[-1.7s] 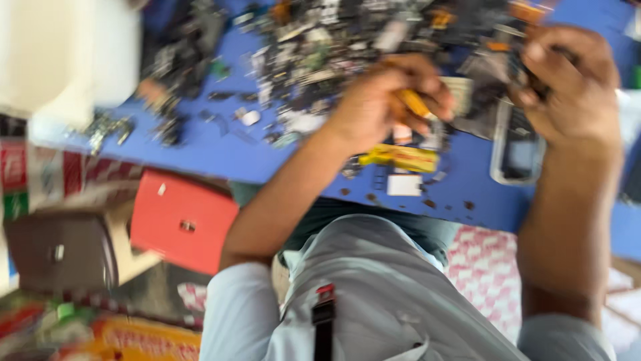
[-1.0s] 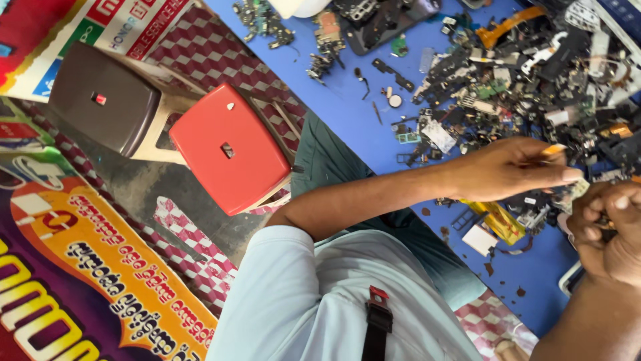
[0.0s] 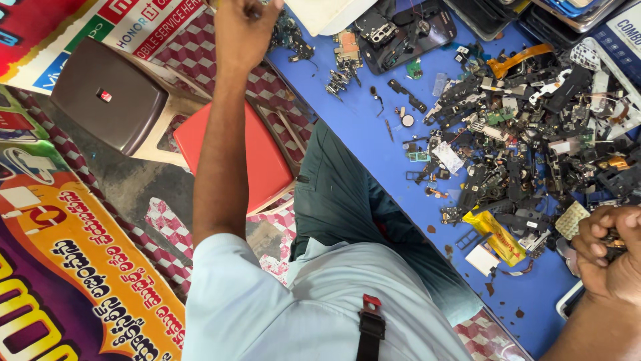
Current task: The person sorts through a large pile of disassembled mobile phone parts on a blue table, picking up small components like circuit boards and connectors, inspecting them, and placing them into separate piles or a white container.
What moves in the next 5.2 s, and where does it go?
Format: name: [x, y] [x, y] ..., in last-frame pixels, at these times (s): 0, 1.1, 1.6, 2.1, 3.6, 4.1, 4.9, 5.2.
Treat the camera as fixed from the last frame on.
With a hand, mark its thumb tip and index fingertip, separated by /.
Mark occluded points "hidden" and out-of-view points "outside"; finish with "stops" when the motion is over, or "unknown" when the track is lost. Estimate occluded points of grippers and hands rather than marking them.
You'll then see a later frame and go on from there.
handful of small phone components: [613, 244] [608, 239] [632, 251] hidden [638, 255] [635, 253] stops
left hand: outside/[259, 16] [456, 38]/[443, 29] [481, 185]/[495, 152] outside [500, 144]/[523, 137] [510, 187]/[523, 189] [511, 171]/[511, 164] [502, 152]/[499, 145]
right hand: [628, 217]/[613, 239] [617, 215]/[606, 231] outside/[629, 233] [631, 222]/[619, 233] outside/[639, 241] outside/[634, 240] [638, 226]/[625, 237] [639, 227]/[627, 239]

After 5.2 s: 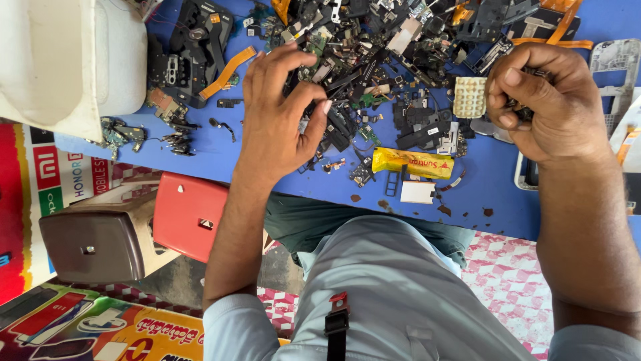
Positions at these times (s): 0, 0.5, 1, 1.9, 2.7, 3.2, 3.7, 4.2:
handful of small phone components: [521, 104] [516, 106] [463, 127] [475, 117] [498, 117] [493, 116] [491, 114] [497, 115]
left hand: [327, 106]/[317, 104] [367, 125]/[366, 116] [445, 135]/[454, 105] [394, 124]/[392, 113] [342, 140]/[343, 120] [351, 143]/[349, 133] [350, 140]/[335, 128] [330, 124]/[325, 119]
right hand: [510, 75]/[508, 94] [505, 76]/[502, 98] [479, 78]/[442, 108] [473, 82]/[460, 106] [490, 92]/[487, 93] [484, 91]/[480, 93] [480, 92]/[479, 101] [493, 86]/[484, 101]

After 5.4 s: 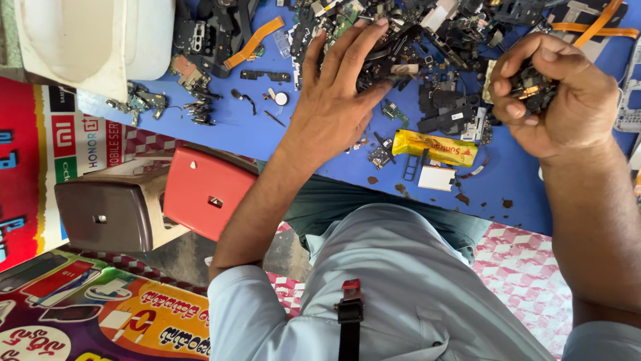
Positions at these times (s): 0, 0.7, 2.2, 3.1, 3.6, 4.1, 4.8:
left hand: [368, 104]/[384, 89] [388, 106]/[379, 91] [395, 112]/[394, 106] [386, 77]/[385, 61] [376, 110]/[364, 86] [387, 121]/[376, 94] [395, 128]/[381, 99]
right hand: [551, 54]/[520, 77] [540, 61]/[518, 81] [535, 69]/[515, 83] [563, 45]/[513, 90] [581, 40]/[530, 90] [573, 40]/[523, 90] [566, 39]/[519, 90]

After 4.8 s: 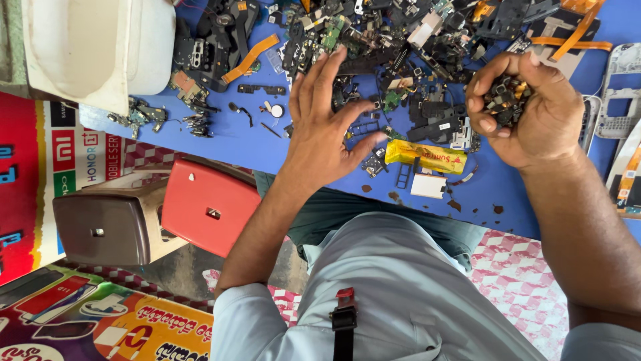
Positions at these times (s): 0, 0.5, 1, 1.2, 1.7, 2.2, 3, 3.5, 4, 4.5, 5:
handful of small phone components: [506, 99] [506, 101] [504, 101] [504, 102] [501, 104] [484, 117] [472, 122] [479, 111] [475, 117] stops
small teal and black component: hidden hidden hidden hidden [358, 88] [434, 94] [444, 106] [441, 103] [443, 106] [440, 101] [446, 104]
left hand: [383, 138]/[369, 110] [370, 112]/[374, 94] [370, 95]/[366, 86] [359, 79]/[357, 69] [355, 84]/[355, 71] [413, 91]/[425, 80] [428, 110]/[437, 103] [431, 113]/[437, 92] [431, 116]/[435, 96] [421, 104]/[430, 92] [429, 108]/[435, 97]
right hand: [537, 54]/[497, 101] [535, 55]/[495, 100] [532, 62]/[493, 101] [530, 63]/[493, 100] [522, 67]/[488, 101] [489, 80]/[467, 105] [460, 102]/[454, 104] [454, 106]/[452, 107] [467, 97]/[454, 100] stops

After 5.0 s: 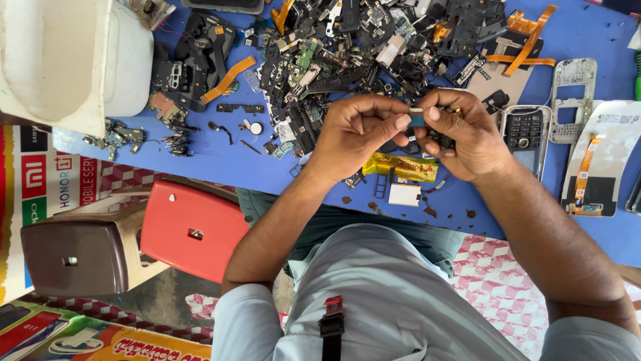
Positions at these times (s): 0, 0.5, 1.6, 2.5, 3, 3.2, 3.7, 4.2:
handful of small phone components: [444, 130] [449, 126] [464, 124] [446, 131] [439, 124] [439, 123] [441, 119] [488, 103]
small teal and black component: [416, 117] [431, 122] [462, 135] [442, 139] hidden hidden hidden [489, 108]
tiny dark connector: hidden hidden hidden [369, 104] [401, 123] [402, 125] [405, 123] hidden
left hand: [400, 121]/[406, 111] [414, 121]/[418, 110] [331, 132]/[317, 138] [361, 108]/[362, 95] [397, 131]/[392, 111] [396, 134]/[393, 117] [393, 127]/[389, 114] [350, 140]/[351, 126]
right hand: [433, 110]/[421, 117] [439, 105]/[440, 111] [451, 111]/[447, 115] [431, 118]/[424, 113] [414, 125]/[409, 119] [411, 122]/[408, 120] [415, 124]/[415, 118] [499, 93]/[485, 87]

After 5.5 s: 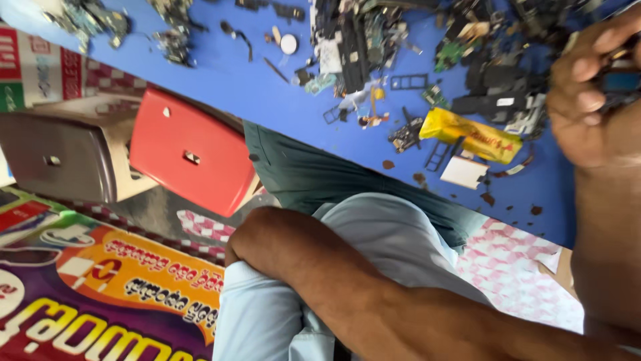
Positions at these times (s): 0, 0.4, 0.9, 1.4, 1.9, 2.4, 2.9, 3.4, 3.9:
handful of small phone components: [621, 78] [628, 84] outside outside outside outside outside [637, 64] [633, 64]
small teal and black component: [621, 81] [630, 84] [639, 69] [640, 62] outside outside outside [634, 66] [630, 65]
small blue-gray circuit board: hidden hidden hidden [327, 33] [334, 48] [332, 43] hidden hidden hidden
left hand: [476, 336]/[505, 338] [437, 272]/[470, 262] [348, 63]/[338, 29] [323, 40]/[320, 17] [315, 43]/[318, 31] [311, 42]/[315, 29] [374, 53]/[374, 41] [380, 47]/[376, 40] [349, 44]/[347, 28]
right hand: [640, 44]/[610, 65] outside/[627, 67] outside/[631, 67] outside/[634, 60] outside outside outside/[640, 58] outside/[634, 57] outside/[629, 59]

